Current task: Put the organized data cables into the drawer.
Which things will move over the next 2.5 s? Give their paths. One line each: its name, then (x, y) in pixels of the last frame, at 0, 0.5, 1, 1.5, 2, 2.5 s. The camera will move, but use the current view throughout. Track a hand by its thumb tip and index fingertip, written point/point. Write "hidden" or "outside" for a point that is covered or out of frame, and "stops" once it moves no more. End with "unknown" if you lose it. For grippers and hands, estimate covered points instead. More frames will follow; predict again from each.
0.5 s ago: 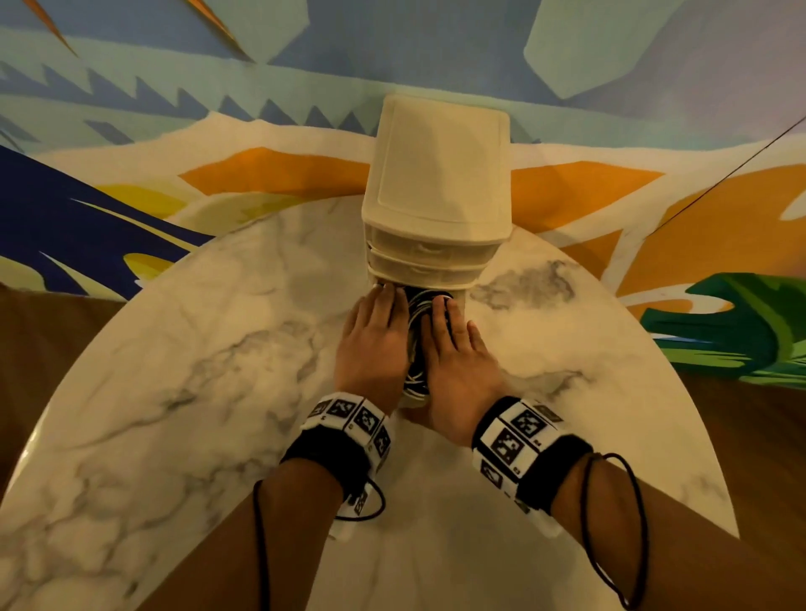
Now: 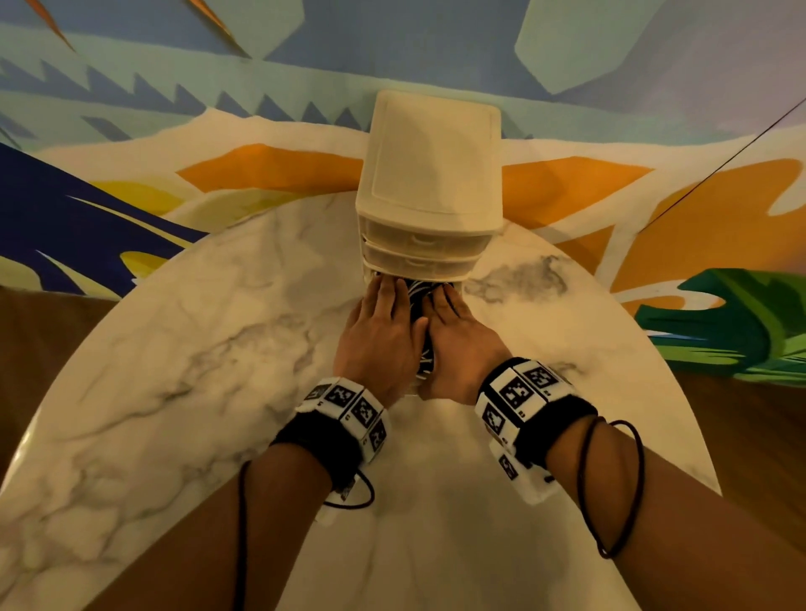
clear plastic drawer: (419, 358) (414, 352) (414, 333) (412, 330) (411, 318) (415, 305)
bunch of black and white data cables: (422, 328) (414, 323) (411, 311) (412, 309) (412, 297) (416, 289)
left hand: (421, 315)/(398, 277) (414, 319)/(401, 278) (417, 353)/(399, 301) (410, 355)/(398, 298) (391, 339)/(402, 306) (390, 336)/(396, 316)
right hand: (401, 386)/(420, 293) (402, 379)/(416, 289) (406, 359)/(419, 281) (416, 359)/(427, 322) (414, 350)/(427, 308) (428, 336)/(435, 301)

